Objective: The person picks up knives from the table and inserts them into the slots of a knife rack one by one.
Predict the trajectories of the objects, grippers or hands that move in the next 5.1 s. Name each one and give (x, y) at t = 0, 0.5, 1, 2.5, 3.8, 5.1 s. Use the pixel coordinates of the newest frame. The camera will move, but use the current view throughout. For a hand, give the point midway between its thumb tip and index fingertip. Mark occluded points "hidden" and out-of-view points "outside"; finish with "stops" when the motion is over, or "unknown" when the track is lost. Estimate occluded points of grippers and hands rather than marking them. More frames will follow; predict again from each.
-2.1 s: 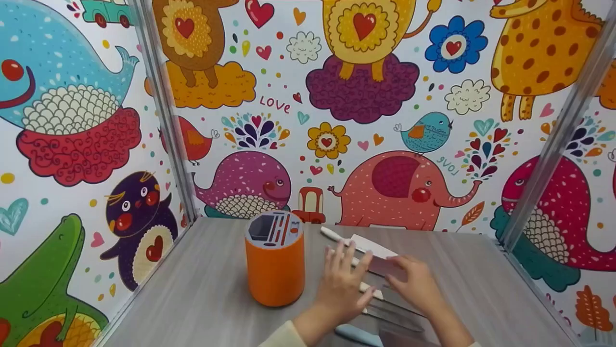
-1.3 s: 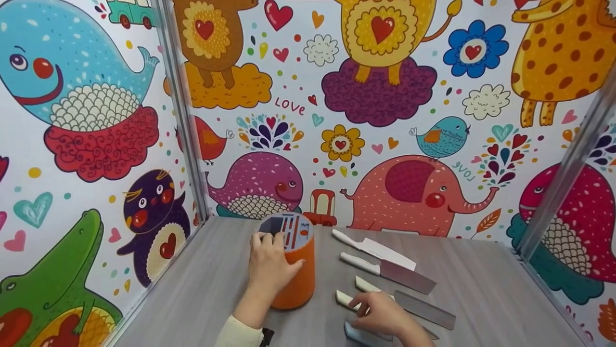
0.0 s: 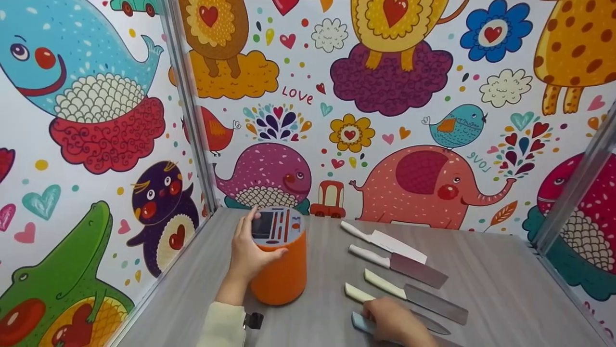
knife with light blue handle: (366, 325) (365, 315) (381, 289) (372, 279) (351, 269) (280, 199)
left hand: (272, 230) (267, 230) (266, 228) (365, 283) (348, 270) (278, 194)
right hand: (374, 335) (374, 325) (374, 292) (367, 276) (358, 257) (302, 266)

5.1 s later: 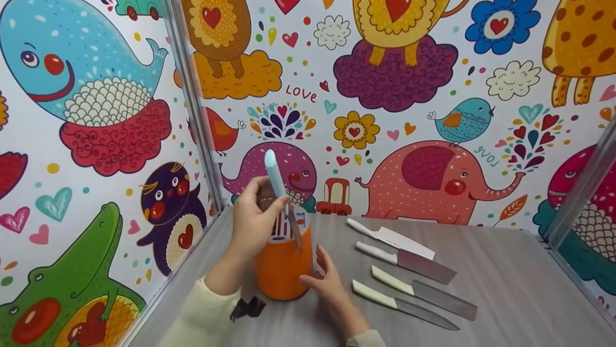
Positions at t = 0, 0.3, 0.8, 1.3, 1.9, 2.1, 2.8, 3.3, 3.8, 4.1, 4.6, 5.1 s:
knife with light blue handle: (283, 198) (269, 190) (255, 176) (260, 178) (261, 182) (263, 184) (269, 190) (272, 193) (274, 194) stops
left hand: (283, 193) (263, 176) (247, 166) (254, 171) (259, 178) (262, 180) (270, 191) (274, 199) (275, 202) (272, 200) (265, 234) (269, 246)

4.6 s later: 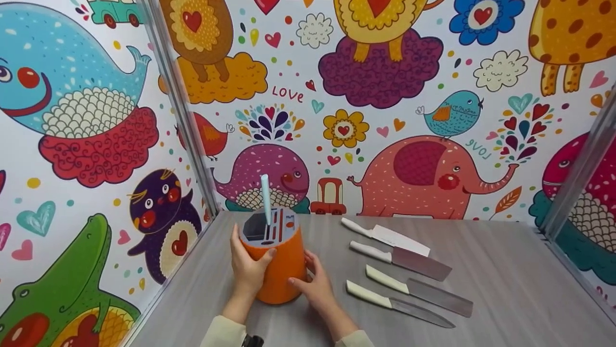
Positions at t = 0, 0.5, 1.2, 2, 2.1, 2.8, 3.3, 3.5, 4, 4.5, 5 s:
pointed knife with cream handle: (397, 306) (397, 306) (397, 306) (397, 306) (397, 306) (396, 306) (397, 306) (397, 306) (387, 286) (381, 278) (365, 268)
left hand: (255, 239) (260, 250) (260, 250) (260, 250) (260, 251) (260, 249) (261, 250) (261, 251) (261, 249) (260, 251) (252, 247)
right hand: (296, 266) (297, 269) (303, 298) (356, 287) (357, 289) (360, 299) (363, 301) (362, 299) (367, 274) (367, 258) (363, 248)

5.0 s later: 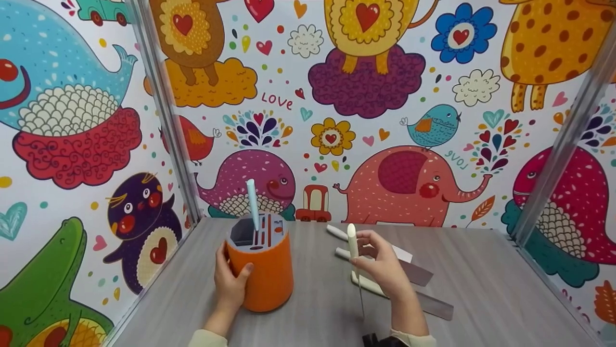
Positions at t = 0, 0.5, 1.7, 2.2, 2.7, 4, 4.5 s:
pointed knife with cream handle: (357, 270) (342, 269) (296, 282) (290, 282) (288, 279) (263, 242) (252, 202)
left hand: (238, 254) (229, 251) (292, 260) (292, 262) (288, 259) (261, 225) (247, 185)
right hand: (351, 252) (334, 251) (289, 268) (285, 268) (288, 266) (283, 276) (284, 276)

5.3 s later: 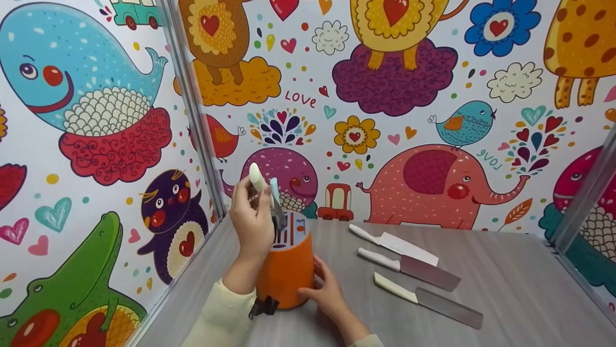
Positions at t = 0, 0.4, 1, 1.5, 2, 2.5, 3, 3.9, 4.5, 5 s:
left hand: (262, 185) (273, 194) (279, 203) (278, 213) (268, 245) (269, 250) stops
right hand: (304, 274) (304, 273) (304, 274) (304, 274) (304, 274) (304, 275) (306, 277) (379, 269) (389, 289) (389, 290)

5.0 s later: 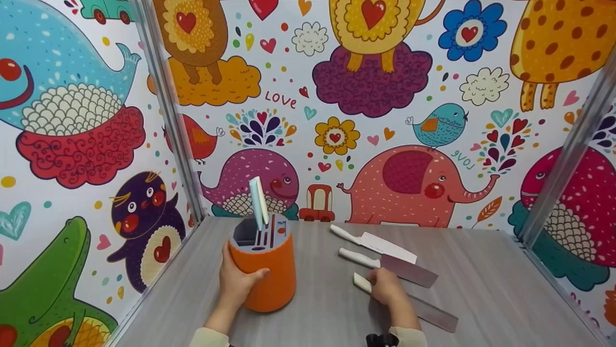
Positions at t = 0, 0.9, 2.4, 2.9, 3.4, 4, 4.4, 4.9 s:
narrow cleaver with cream handle: (408, 304) (379, 267) (320, 271) (300, 283) (297, 283) (292, 280) (280, 275) (268, 254)
left hand: (250, 254) (250, 253) (279, 254) (296, 258) (297, 261) (294, 258) (282, 251) (262, 228)
right hand: (370, 289) (369, 246) (315, 254) (292, 266) (291, 267) (296, 264) (300, 273) (290, 278)

